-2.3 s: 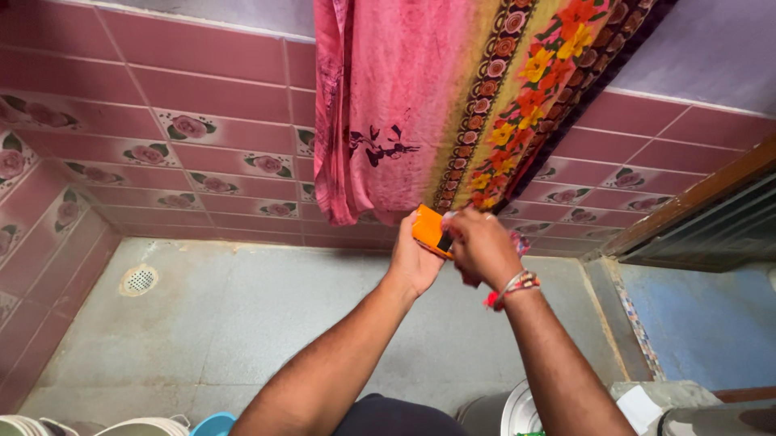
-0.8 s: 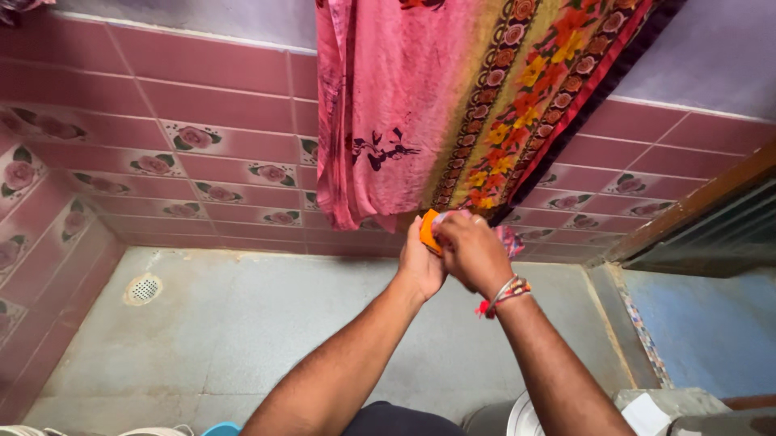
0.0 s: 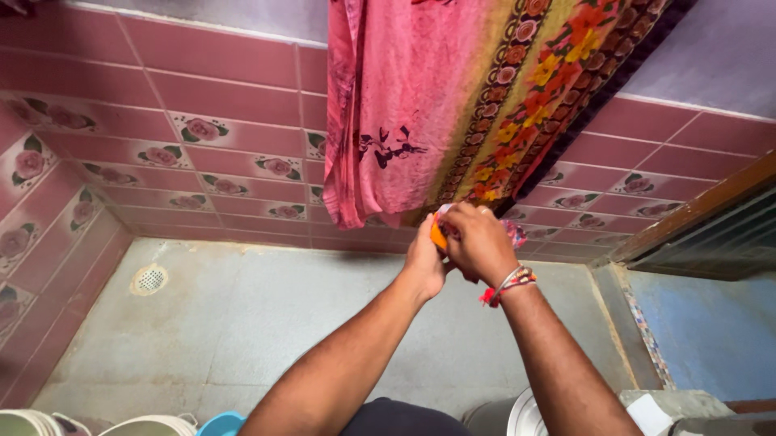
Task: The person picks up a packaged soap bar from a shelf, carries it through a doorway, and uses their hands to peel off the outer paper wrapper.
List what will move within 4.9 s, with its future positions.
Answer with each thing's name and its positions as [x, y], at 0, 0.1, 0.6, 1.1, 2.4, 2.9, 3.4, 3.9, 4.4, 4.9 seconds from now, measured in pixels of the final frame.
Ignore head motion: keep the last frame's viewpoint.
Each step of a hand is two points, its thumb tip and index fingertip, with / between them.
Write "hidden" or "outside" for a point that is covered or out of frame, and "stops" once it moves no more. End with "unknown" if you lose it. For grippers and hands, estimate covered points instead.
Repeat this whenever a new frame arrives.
orange packaged soap bar: [439, 234] [436, 230] [448, 230] [442, 228] [445, 225] [441, 220] [445, 226] [446, 226] [439, 220] [439, 217]
pink patterned cloth rag: [513, 235] [512, 235] [496, 205] [476, 226] [463, 225] [457, 229] [531, 245] [535, 239] [523, 246] [522, 251]
left hand: [427, 218]/[447, 218] [424, 215]/[450, 215] [428, 220]/[443, 216] [423, 220]/[445, 212] [424, 207]/[442, 204] [419, 204]/[438, 201] [424, 209]/[441, 203] [426, 210]/[440, 204] [419, 205]/[434, 200] [419, 203]/[435, 200]
right hand: [448, 234]/[443, 221] [450, 237]/[442, 226] [496, 208]/[508, 179] [486, 231]/[476, 206] [462, 240]/[460, 228] [456, 246]/[454, 234] [464, 219]/[461, 207] [466, 215]/[462, 201] [447, 242]/[442, 233] [448, 248]/[441, 238]

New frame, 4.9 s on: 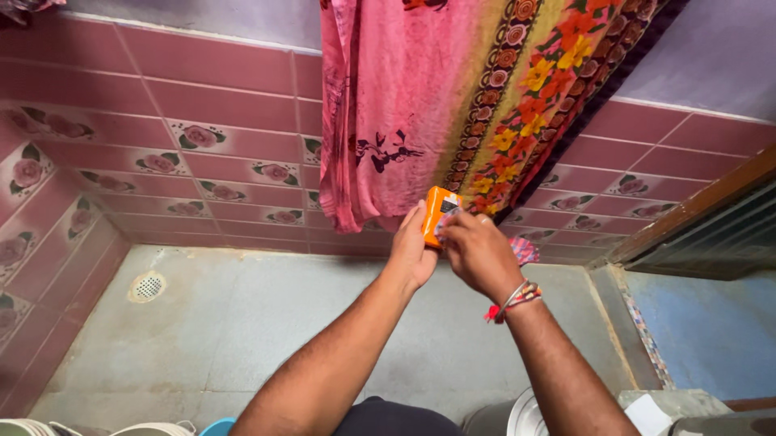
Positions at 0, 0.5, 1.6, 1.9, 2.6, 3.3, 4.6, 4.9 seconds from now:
orange packaged soap bar: [439, 216] [441, 225] [448, 238] [442, 232] [437, 220] [435, 225] [440, 229] [440, 229]
pink patterned cloth rag: [521, 249] [529, 237] [534, 240] [526, 253] [510, 286] [510, 301] [513, 288] [515, 281]
left hand: [420, 202]/[435, 199] [425, 208]/[439, 205] [436, 219]/[447, 218] [427, 219]/[438, 213] [414, 213]/[436, 209] [411, 218]/[433, 213] [419, 218]/[439, 215] [419, 220]/[439, 218]
right hand: [448, 246]/[440, 236] [455, 217]/[451, 209] [461, 216]/[455, 208] [451, 231]/[444, 225] [440, 252]/[436, 241] [448, 252]/[446, 243] [448, 238]/[447, 228] [447, 241]/[444, 231]

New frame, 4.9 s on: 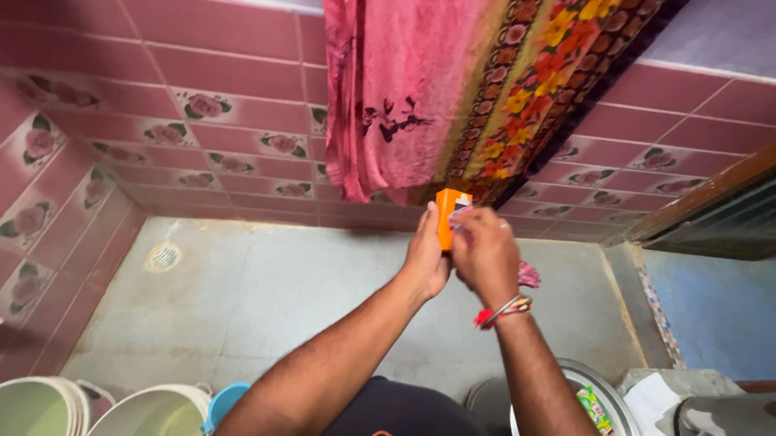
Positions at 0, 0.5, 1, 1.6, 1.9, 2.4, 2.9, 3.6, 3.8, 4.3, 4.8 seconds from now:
orange packaged soap bar: [450, 217] [448, 218] [453, 221] [457, 227] [460, 230] [459, 230] [456, 225] [457, 223] [460, 225] [462, 225] [465, 232]
pink patterned cloth rag: [527, 275] [527, 274] [533, 272] [540, 267] [540, 267] [540, 261] [539, 268] [540, 263] [485, 227] [481, 266] [556, 267]
left hand: [428, 208]/[448, 205] [426, 207]/[447, 202] [431, 206]/[454, 202] [436, 209]/[456, 205] [442, 212]/[461, 208] [443, 211]/[461, 210] [436, 208]/[455, 204] [440, 206]/[457, 205] [450, 210]/[459, 209] [452, 210]/[464, 206] [459, 213]/[469, 211]
right hand: [456, 231]/[454, 220] [461, 229]/[454, 218] [466, 223]/[462, 212] [472, 221]/[468, 211] [474, 211]/[472, 201] [473, 209]/[468, 201] [475, 214]/[470, 206] [469, 224]/[467, 212] [479, 217]/[478, 205] [475, 225]/[472, 214] [477, 233]/[473, 219]

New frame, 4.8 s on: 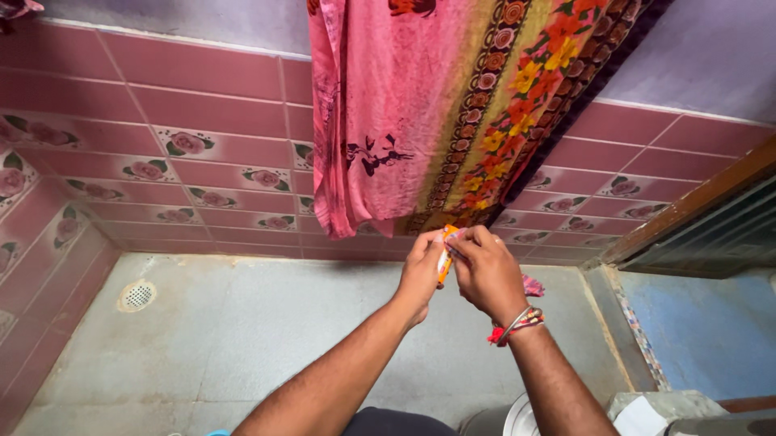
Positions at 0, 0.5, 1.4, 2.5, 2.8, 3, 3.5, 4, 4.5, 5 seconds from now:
orange packaged soap bar: [445, 256] [444, 251] [449, 253] [445, 252] [443, 247] [440, 246] [445, 250] [443, 247] [445, 245] [436, 242]
pink patterned cloth rag: [531, 286] [525, 294] [528, 296] [524, 291] [520, 294] [453, 296] [525, 290] [526, 287] [466, 240] [449, 234]
left hand: [439, 238]/[448, 236] [418, 230]/[445, 233] [423, 232]/[452, 238] [435, 234]/[445, 232] [430, 232]/[440, 229] [427, 232]/[439, 229] [432, 231]/[449, 231] [427, 228]/[444, 228] [428, 227]/[444, 228] [418, 225]/[434, 225]
right hand: [455, 256]/[451, 243] [451, 273]/[442, 263] [452, 276]/[444, 263] [456, 257]/[448, 244] [452, 257]/[446, 246] [449, 262]/[444, 251] [454, 254]/[450, 244] [455, 254]/[450, 243] [461, 237]/[459, 228] [444, 249]/[442, 238]

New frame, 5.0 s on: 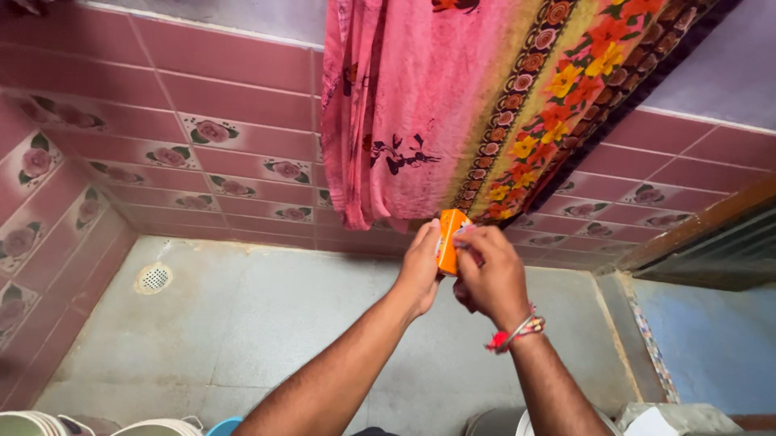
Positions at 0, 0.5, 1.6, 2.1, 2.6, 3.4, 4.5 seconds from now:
orange packaged soap bar: [451, 242] [450, 245] [493, 252] [497, 270] [492, 264] [481, 261] [475, 256]
pink patterned cloth rag: [466, 235] [525, 296] [586, 307] [534, 261] [525, 266] [511, 278] [578, 303]
left hand: [433, 224]/[448, 225] [438, 230]/[450, 230] [478, 231]/[494, 232] [499, 253]/[493, 246] [481, 247]/[483, 229] [466, 247]/[470, 238] [463, 239]/[472, 231]
right hand: [460, 249]/[459, 238] [456, 252]/[451, 238] [509, 255]/[504, 243] [527, 255]/[525, 243] [520, 265]/[517, 255] [504, 259]/[503, 252] [501, 262]/[493, 250]

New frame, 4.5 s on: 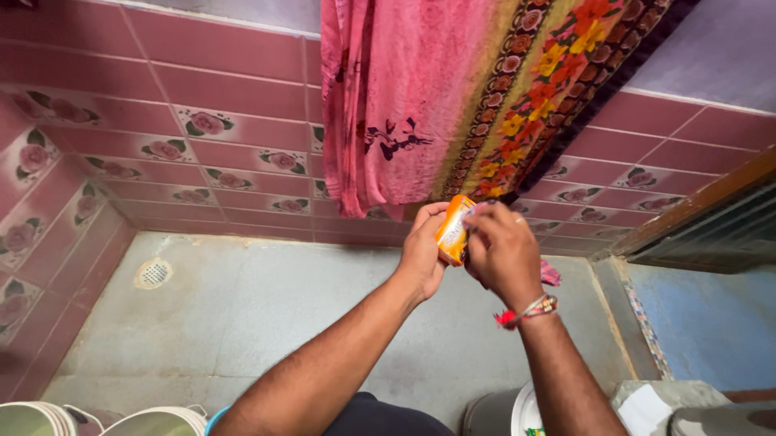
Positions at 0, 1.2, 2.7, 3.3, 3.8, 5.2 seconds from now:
orange packaged soap bar: [453, 230] [453, 228] [449, 237] [446, 231] [441, 213] [420, 230]
pink patterned cloth rag: [548, 272] [544, 269] [542, 248] [534, 246] [482, 231] [509, 285]
left hand: [441, 213]/[451, 205] [439, 212]/[451, 203] [431, 202]/[461, 204] [430, 199]/[459, 198] [432, 200]/[433, 196] [410, 210]/[422, 221]
right hand: [475, 233]/[468, 221] [467, 241]/[460, 232] [461, 236]/[455, 224] [462, 232]/[455, 220] [483, 228]/[482, 214] [441, 251]/[438, 236]

